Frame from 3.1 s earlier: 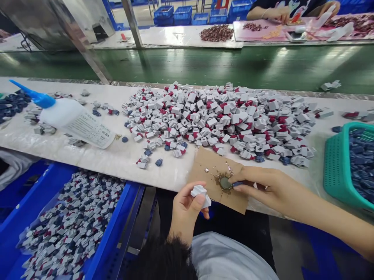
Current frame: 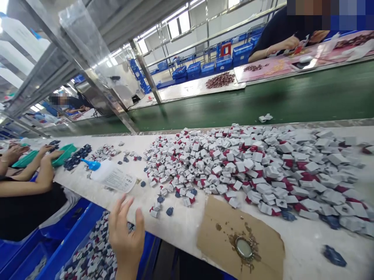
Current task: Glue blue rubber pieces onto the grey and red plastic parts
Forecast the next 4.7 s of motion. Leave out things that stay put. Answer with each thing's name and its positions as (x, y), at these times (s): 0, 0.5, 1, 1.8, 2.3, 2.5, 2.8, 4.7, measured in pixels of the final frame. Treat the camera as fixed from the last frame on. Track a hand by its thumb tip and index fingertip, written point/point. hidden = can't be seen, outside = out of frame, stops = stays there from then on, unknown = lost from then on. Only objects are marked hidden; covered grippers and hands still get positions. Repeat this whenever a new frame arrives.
grey and red plastic part: (266, 118) (266, 118) (268, 95) (206, 241) (225, 258) (226, 259) (234, 269) hidden
blue rubber piece: hidden hidden outside (245, 250) (242, 263) (238, 270) outside hidden
grey and red plastic part: hidden (354, 109) (354, 109) (354, 109) (354, 109) (354, 109) (354, 109) (253, 106)

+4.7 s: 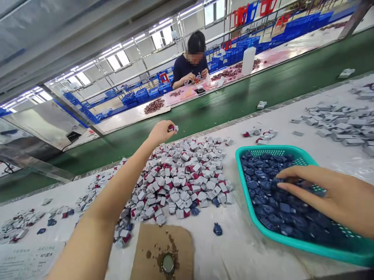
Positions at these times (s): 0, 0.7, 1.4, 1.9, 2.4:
grey and red plastic part: (174, 128) (168, 259) (186, 250) (192, 255) (196, 270)
blue rubber piece: (279, 181) (177, 264) (165, 269) outside outside
left hand: (176, 133)/(175, 131) outside/(138, 274) outside/(136, 273) outside/(140, 279) outside
right hand: (282, 184)/(279, 179) (174, 268)/(178, 260) (168, 269)/(175, 276) outside outside

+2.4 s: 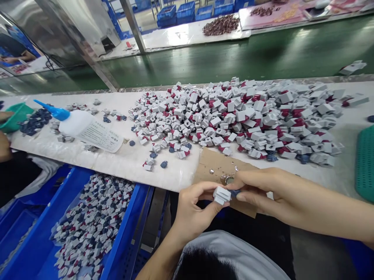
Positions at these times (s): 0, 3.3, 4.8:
grey and red plastic part: (354, 68) (303, 22) (185, 191)
left hand: (229, 201)/(227, 191) (237, 74)/(226, 69) (189, 188)/(187, 180)

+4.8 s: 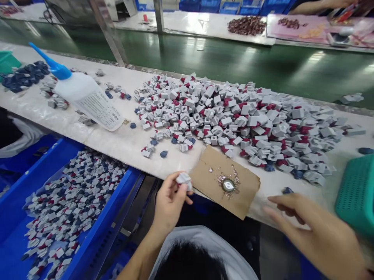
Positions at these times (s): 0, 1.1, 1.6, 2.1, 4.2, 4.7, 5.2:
grey and red plastic part: (184, 181) (190, 185) (202, 185) (201, 181) hidden hidden hidden
blue rubber piece: hidden hidden (244, 186) (228, 185) hidden hidden hidden
grey and red plastic part: (352, 98) (352, 98) (352, 98) (352, 98) (352, 98) (214, 80) (179, 126)
left hand: (189, 179)/(186, 172) (192, 186)/(191, 179) (206, 189)/(202, 176) (206, 185)/(202, 173) (237, 60)/(236, 56) (243, 67)/(240, 63) (217, 126)/(217, 107)
right hand: (262, 217)/(263, 213) (262, 258)/(257, 267) (249, 192)/(238, 185) (236, 186)/(240, 195) unknown

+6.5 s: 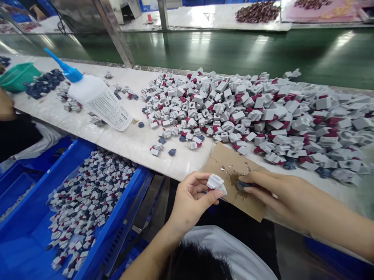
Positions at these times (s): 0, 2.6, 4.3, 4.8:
grey and red plastic part: (292, 74) (262, 1) (197, 171) (208, 175)
blue rubber piece: hidden hidden (273, 190) (245, 183)
left hand: (227, 192)/(214, 180) (263, 14)/(243, 20) (207, 169)/(208, 172) (221, 177)/(213, 171)
right hand: (250, 185)/(242, 186) outside (267, 192)/(246, 183) (257, 189)/(241, 182)

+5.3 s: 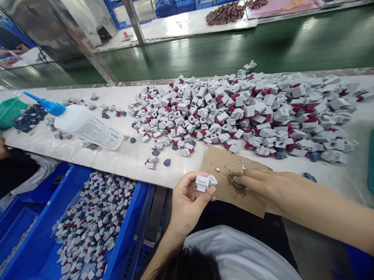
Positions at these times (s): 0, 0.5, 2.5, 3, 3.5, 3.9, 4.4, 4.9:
grey and red plastic part: (205, 183) (218, 190) hidden hidden hidden hidden hidden hidden
grey and red plastic part: (250, 66) (250, 66) (194, 62) (165, 122) (196, 180) (212, 189) (214, 188) (227, 196)
blue rubber piece: hidden hidden hidden hidden (318, 181) (240, 183) (241, 185) (250, 189)
left hand: (216, 187)/(209, 179) (230, 196)/(225, 186) (203, 60)/(199, 61) (174, 124)/(168, 117) (198, 184)/(192, 174) (216, 194)/(210, 184) (226, 194)/(212, 181) (241, 206)/(223, 193)

